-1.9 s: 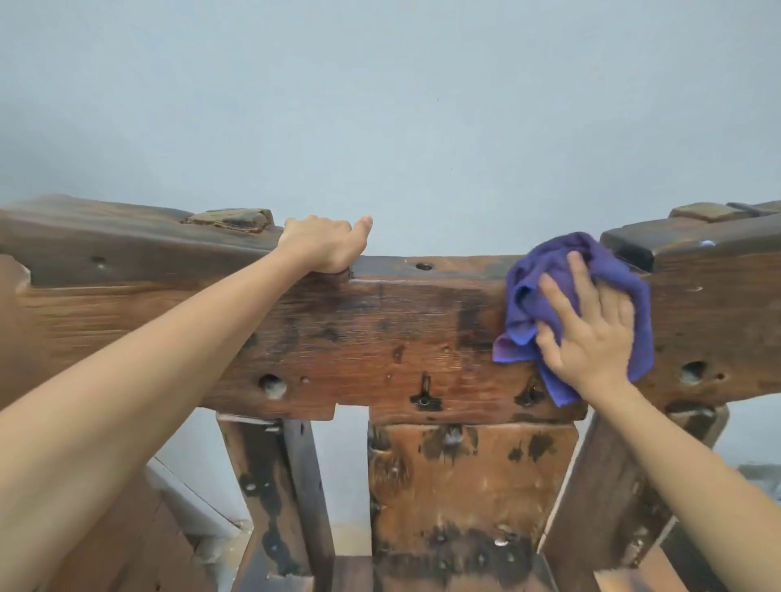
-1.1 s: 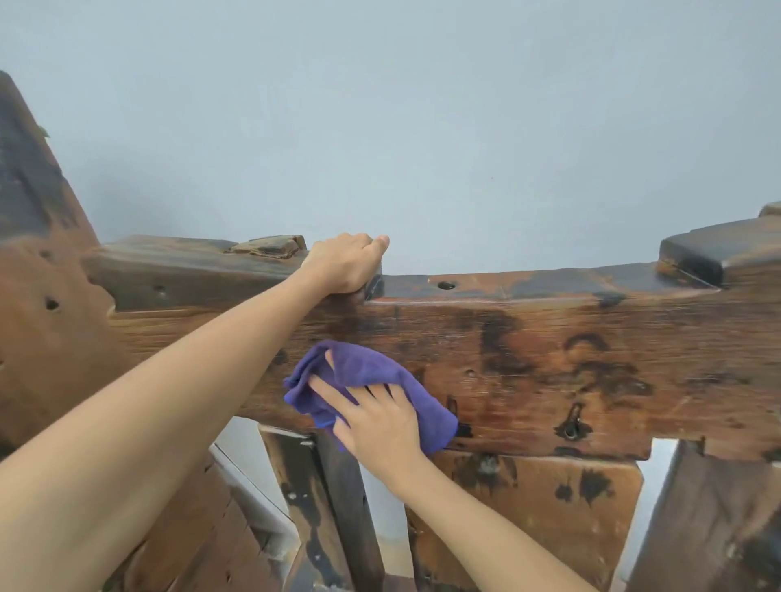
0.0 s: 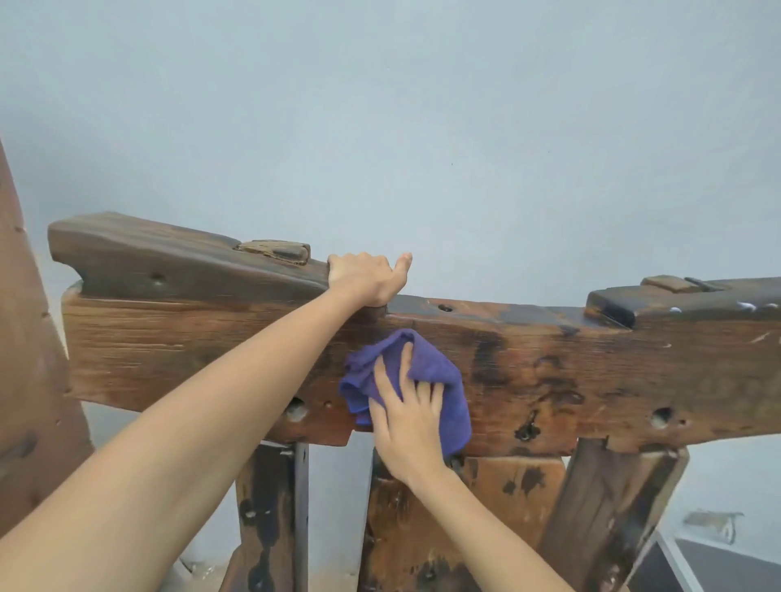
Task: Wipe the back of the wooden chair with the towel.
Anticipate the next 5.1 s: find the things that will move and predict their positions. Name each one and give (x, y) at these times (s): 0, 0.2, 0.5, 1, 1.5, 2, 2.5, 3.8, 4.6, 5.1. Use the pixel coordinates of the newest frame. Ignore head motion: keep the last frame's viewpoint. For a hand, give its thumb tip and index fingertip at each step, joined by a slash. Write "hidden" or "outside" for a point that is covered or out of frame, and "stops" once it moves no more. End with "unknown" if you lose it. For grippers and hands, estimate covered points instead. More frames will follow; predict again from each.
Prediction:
purple towel: (409, 385) (332, 404) (462, 356) (615, 394) (663, 392) (529, 413) (691, 405) (759, 309) outside (733, 304)
left hand: (407, 257)/(374, 281) (406, 259)/(374, 289) (410, 267)/(374, 291) (478, 294)/(439, 310) (583, 299)/(553, 313) (606, 308)/(555, 313) (609, 300)/(541, 306) (586, 302)/(573, 318) (595, 308)/(579, 320) (595, 308)/(570, 315)
right hand: (379, 396)/(382, 354) (321, 435)/(292, 408) (445, 375)/(445, 333) (580, 391)/(605, 377) (666, 397)/(670, 366) (510, 433)/(508, 396) (683, 408)/(686, 377) (730, 304)/(699, 278) outside (702, 294)/(706, 276)

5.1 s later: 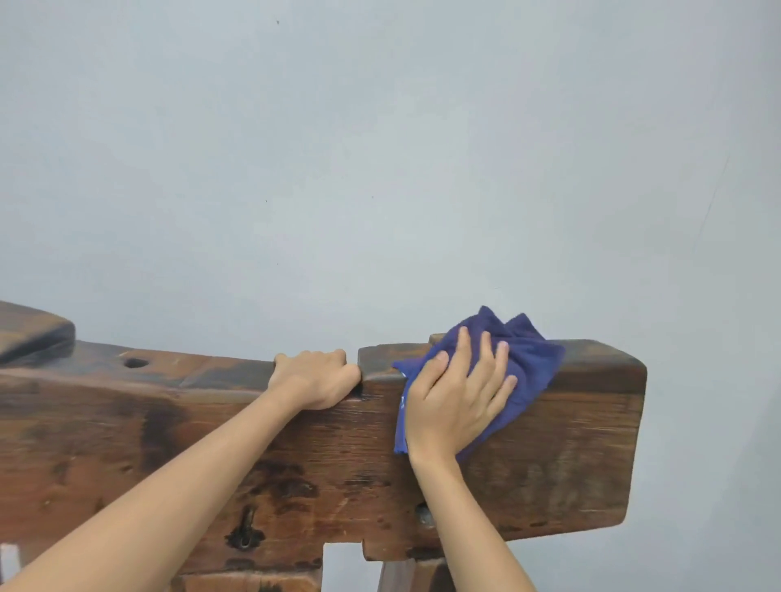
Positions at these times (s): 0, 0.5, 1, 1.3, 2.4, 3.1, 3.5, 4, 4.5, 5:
purple towel: (486, 369) (381, 397) (466, 405) (609, 405) (624, 490) (527, 538) (460, 350) (377, 345) (132, 367) (292, 401)
left hand: (346, 369)/(339, 375) (314, 346)/(319, 349) (314, 352)/(316, 363) (348, 336)/(331, 371) (574, 341)/(551, 342) (559, 361)/(550, 348) (393, 355)/(407, 337) (183, 356)/(203, 348) (57, 318)/(51, 316) (216, 345)/(210, 369)
right hand: (450, 355)/(466, 334) (340, 357)/(347, 360) (471, 452)/(471, 413) (585, 405)/(578, 410) (608, 434)/(582, 444) (537, 512)/(535, 515) (418, 395)/(414, 358) (290, 360)/(313, 369) (42, 388)/(36, 332) (297, 451)/(261, 403)

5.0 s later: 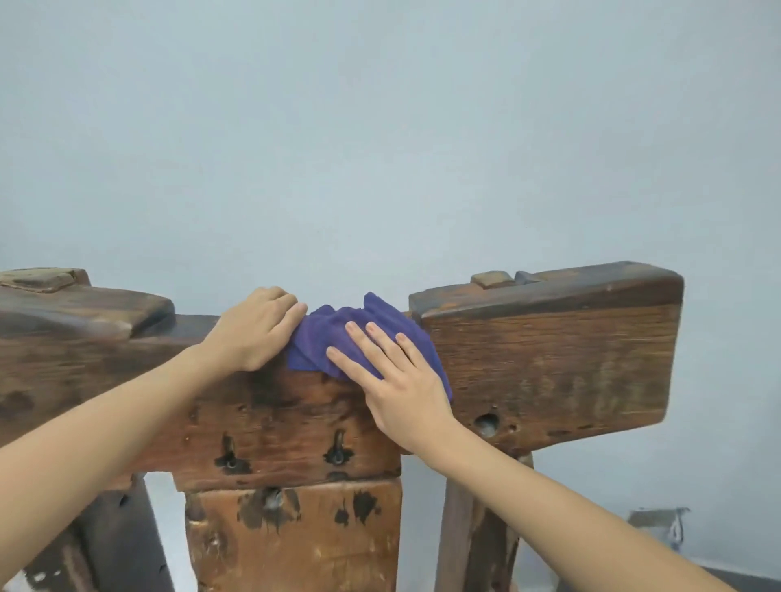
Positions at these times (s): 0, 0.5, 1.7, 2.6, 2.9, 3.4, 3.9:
purple towel: (364, 342) (478, 347) (571, 318) (347, 396) (221, 401) outside outside
left hand: (296, 302)/(290, 325) (516, 278)/(512, 281) (458, 259)/(463, 280) outside outside outside outside
right hand: (374, 382)/(340, 345) (530, 359)/(497, 339) (522, 269)/(512, 273) (302, 412)/(293, 368) (173, 423)/(150, 376) outside outside

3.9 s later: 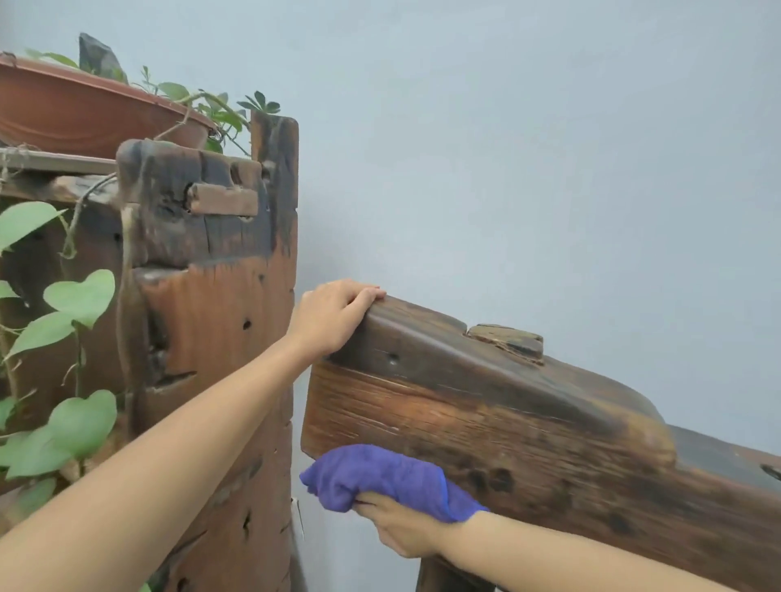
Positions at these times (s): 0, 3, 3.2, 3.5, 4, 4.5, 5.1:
purple towel: (384, 480) hidden outside outside (604, 366) (466, 323) (391, 290)

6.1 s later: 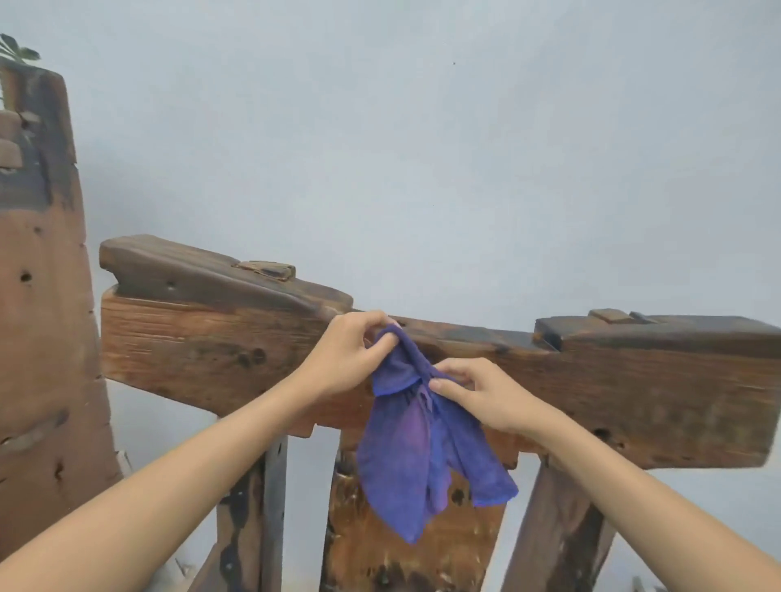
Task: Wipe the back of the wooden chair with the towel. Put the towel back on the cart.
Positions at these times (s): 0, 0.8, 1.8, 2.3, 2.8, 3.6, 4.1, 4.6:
purple towel: (417, 437) (525, 527) outside outside outside outside outside outside
left hand: (389, 336)/(400, 342) (549, 431)/(562, 442) (418, 537)/(422, 549) (426, 541)/(423, 554) outside outside outside outside
right hand: (435, 381)/(426, 386) (527, 556)/(525, 530) outside outside outside outside outside unknown

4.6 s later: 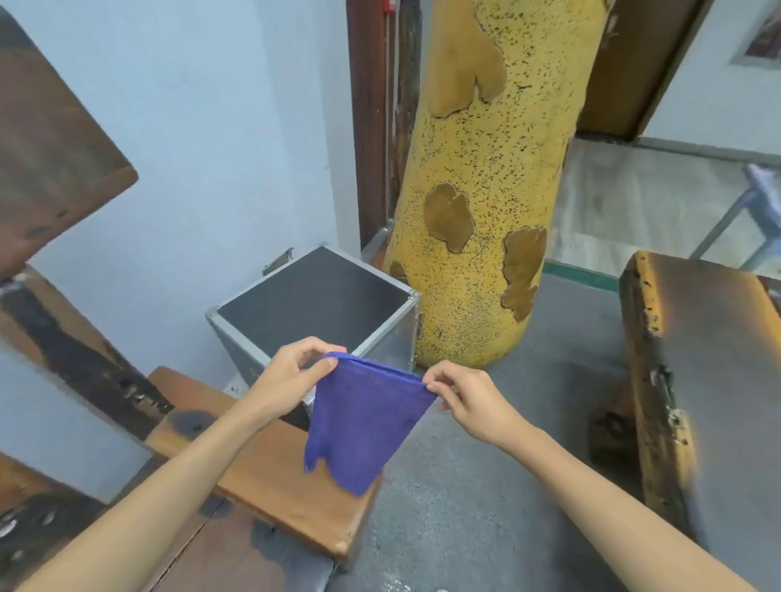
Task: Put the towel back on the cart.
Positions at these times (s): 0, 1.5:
purple towel: (362, 413) (644, 225)
left hand: (334, 360)/(340, 362) (632, 203)/(628, 197)
right hand: (434, 382)/(430, 388) (702, 232)/(694, 226)

